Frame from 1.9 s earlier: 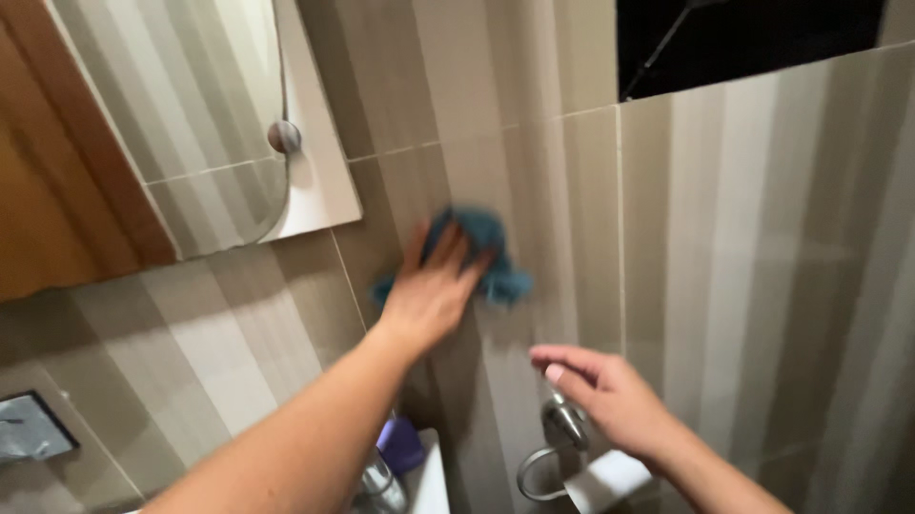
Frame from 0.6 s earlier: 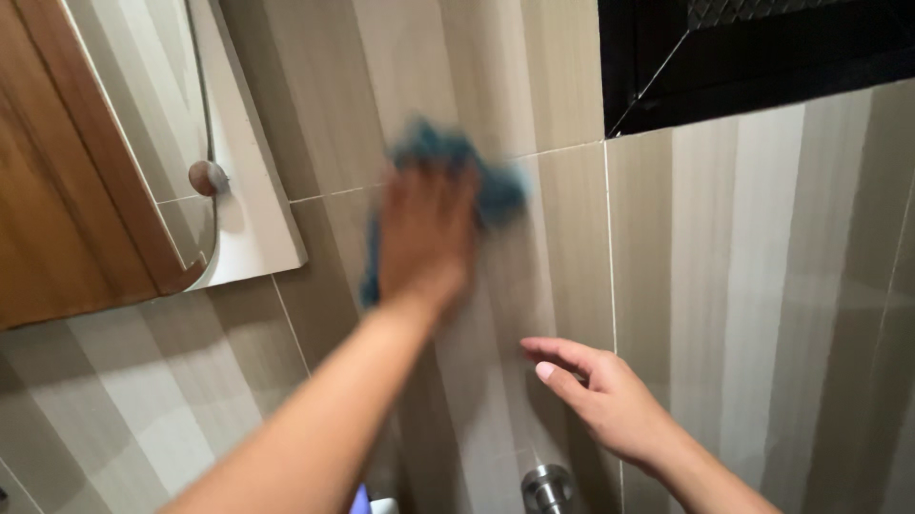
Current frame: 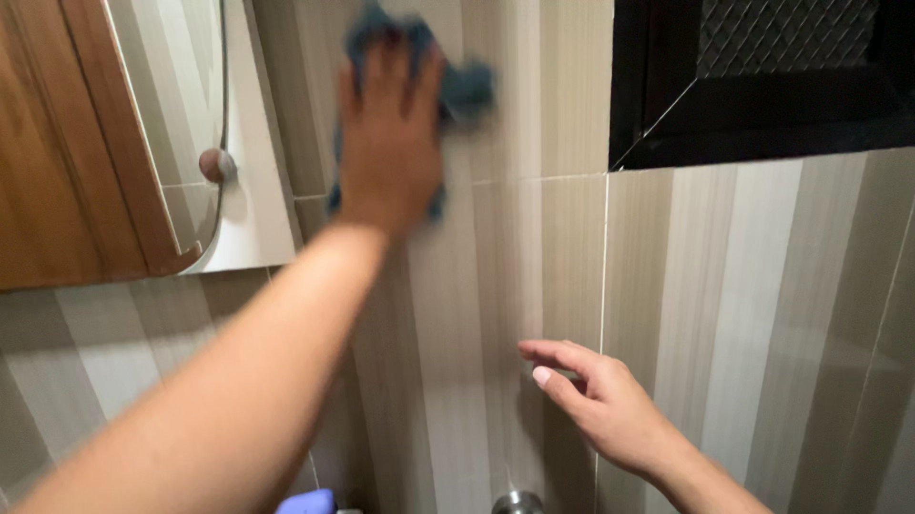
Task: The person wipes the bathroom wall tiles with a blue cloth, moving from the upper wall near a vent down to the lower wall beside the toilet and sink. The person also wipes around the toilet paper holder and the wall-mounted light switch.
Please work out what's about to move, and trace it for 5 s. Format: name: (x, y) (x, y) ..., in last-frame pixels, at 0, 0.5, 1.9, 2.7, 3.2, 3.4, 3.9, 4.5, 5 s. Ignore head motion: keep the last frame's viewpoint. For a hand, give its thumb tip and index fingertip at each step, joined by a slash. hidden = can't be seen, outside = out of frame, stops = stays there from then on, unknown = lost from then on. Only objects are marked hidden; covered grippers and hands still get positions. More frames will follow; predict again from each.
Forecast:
blue cloth: (410, 93) outside (435, 294) (433, 425) (408, 428) (396, 431) (406, 309) (395, 400) (349, 303)
left hand: (428, 116)/(431, 52) outside (391, 359)/(376, 333) (316, 447)/(318, 424) (411, 483)/(422, 463) (367, 448)/(359, 433) (366, 457)/(384, 423) (324, 452)/(330, 418) (247, 455)/(256, 416)
right hand: (538, 374)/(520, 345) (561, 364)/(539, 336) (449, 287)/(435, 255) (456, 345)/(419, 308) (414, 375)/(400, 354) (414, 473)/(407, 456) (402, 329)/(412, 287) (393, 457)/(358, 419) (354, 377)/(312, 323)

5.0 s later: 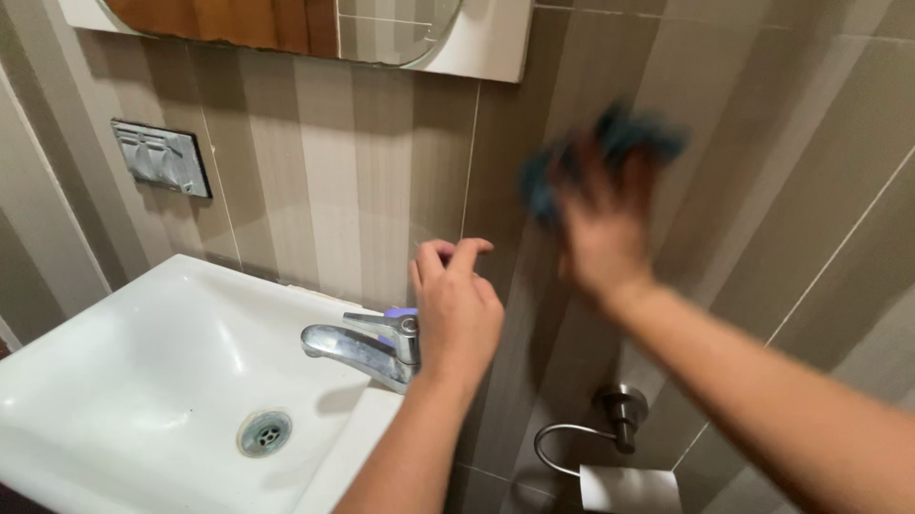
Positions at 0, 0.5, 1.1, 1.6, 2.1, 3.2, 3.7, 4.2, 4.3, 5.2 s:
blue cloth: (600, 160) (594, 106) (499, 144) (449, 247) (415, 218) (351, 135) (313, 148) (292, 206) (286, 142) (324, 212)
left hand: (472, 282)/(487, 249) (412, 245)/(420, 218) (399, 252)/(403, 234) (390, 251)/(386, 226) (395, 243)/(389, 226) (341, 239)/(323, 214) (273, 249)/(258, 223) (252, 252)/(254, 232) (249, 253)/(253, 232) (266, 253)/(277, 237)
right hand: (571, 243)/(556, 171) (567, 179)/(552, 97) (506, 204)/(462, 162) (472, 300)/(422, 269) (410, 282)/(384, 256) (393, 178)/(345, 147) (345, 189)/(298, 161) (332, 239)/(272, 209) (320, 191)/(265, 158) (359, 253)/(305, 222)

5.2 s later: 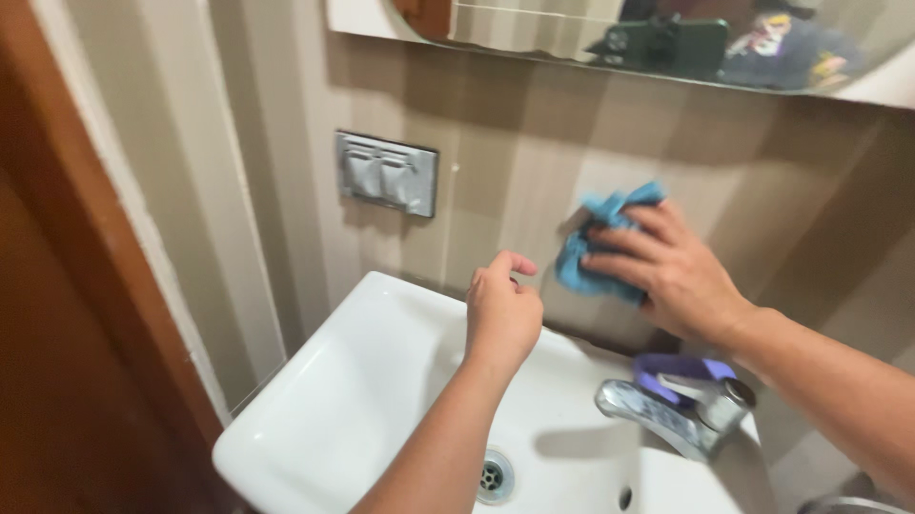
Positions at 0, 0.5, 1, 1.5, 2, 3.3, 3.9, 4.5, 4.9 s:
blue cloth: (603, 246) (674, 263) (730, 224) (690, 262) (718, 185) (703, 204) (743, 271) (656, 228) (503, 215)
left hand: (519, 291)/(527, 271) (573, 289)/(583, 274) (598, 270)/(610, 254) (680, 215)/(674, 223) (707, 143)/(709, 133) (680, 247)/(707, 241) (687, 305)/(707, 304) (625, 264)/(657, 257) (526, 245)/(509, 199)
right hand: (643, 298)/(587, 260) (703, 317)/(656, 279) (723, 277)/(709, 237) (703, 302)/(684, 229) (761, 295)/(780, 232) (824, 331)/(822, 295) (817, 324)/(817, 289) (799, 326)/(791, 292) (766, 323)/(755, 290)

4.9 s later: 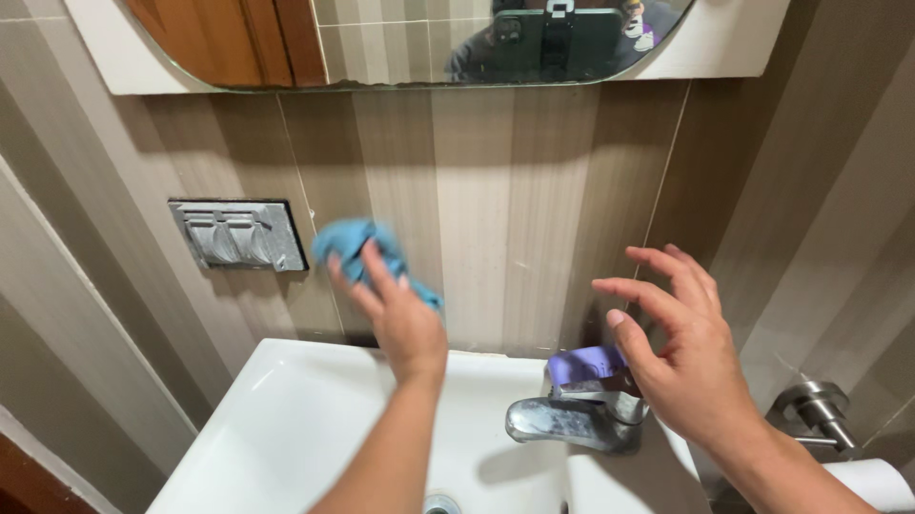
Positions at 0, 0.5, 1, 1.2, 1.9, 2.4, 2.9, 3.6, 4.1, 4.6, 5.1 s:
blue cloth: (367, 257) (362, 158) (340, 228) (364, 136) (412, 207) (382, 283) (346, 276) (325, 317) (255, 326) (231, 323) (286, 309)
left hand: (401, 281)/(370, 241) (412, 211)/(372, 143) (407, 257)/(339, 209) (405, 193)/(388, 120) (395, 270)/(429, 231) (346, 326)/(386, 289) (321, 328)/(351, 287) (311, 358)/(328, 315) (236, 312)/(238, 300) (213, 320)/(223, 302) (274, 319)/(276, 293)
right hand: (615, 321)/(600, 290) (599, 330)/(584, 300) (598, 332)/(582, 303) (599, 331)/(584, 301) (601, 327)/(582, 304) (560, 359)/(540, 330) (462, 361)/(438, 338) (338, 349)/(321, 333) (271, 340)/(259, 324) (298, 332)/(289, 318) (296, 331)/(285, 315)

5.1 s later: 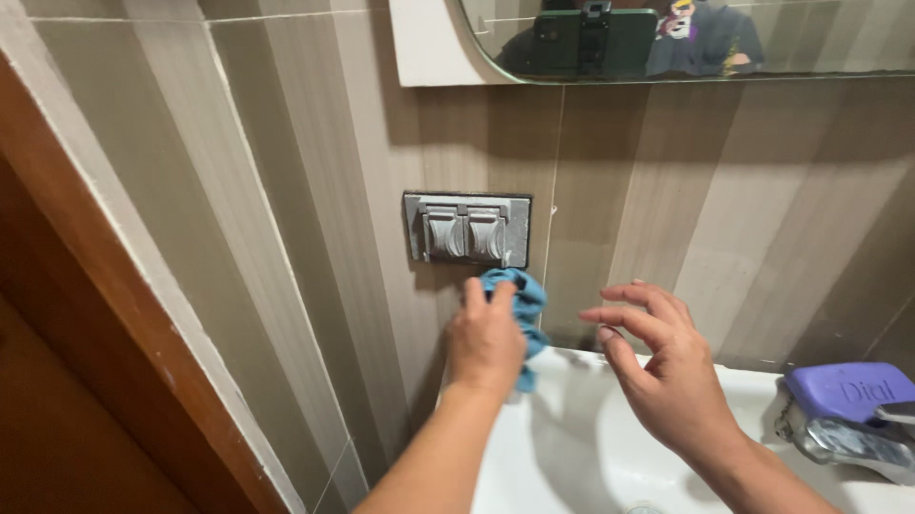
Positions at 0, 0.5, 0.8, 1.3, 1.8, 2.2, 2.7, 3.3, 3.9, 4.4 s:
blue cloth: (516, 307) (478, 311) (555, 174) (383, 194) (415, 174) (344, 140) (364, 296) (343, 178) (279, 103) (325, 292)
left hand: (504, 317)/(504, 289) (464, 314)/(471, 289) (544, 219)/(563, 191) (374, 206)/(384, 186) (405, 207)/(428, 174) (352, 169)/(332, 106) (372, 319)/(355, 275) (362, 219)/(353, 162) (317, 127)/(280, 69) (360, 304)/(311, 280)
right hand: (607, 335)/(588, 317) (609, 337)/(591, 319) (611, 334)/(592, 315) (625, 331)/(603, 313) (568, 317)/(548, 303) (493, 268)/(474, 249) (408, 207)/(374, 178) stops

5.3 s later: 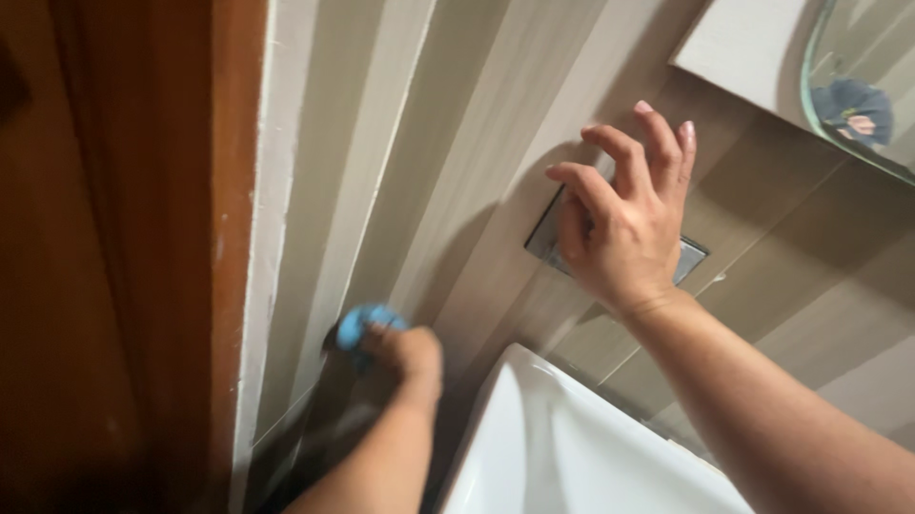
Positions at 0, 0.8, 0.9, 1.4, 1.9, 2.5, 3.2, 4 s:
blue cloth: (370, 331) (371, 336) (389, 290) (362, 343) (396, 282) (393, 278) (387, 317) (436, 191)
left hand: (404, 328)/(361, 310) (418, 345)/(365, 322) (439, 325)/(397, 283) (399, 375)/(365, 337) (417, 311)/(387, 262) (429, 310)/(395, 268) (400, 341)/(385, 307) (450, 230)/(429, 178)
right hand: (579, 199)/(556, 181) (474, 337)/(448, 318) (476, 335)/(449, 314) (479, 325)/(457, 307) (481, 328)/(460, 316) (487, 326)/(465, 313) (490, 324)/(469, 316) (483, 334)/(466, 320)

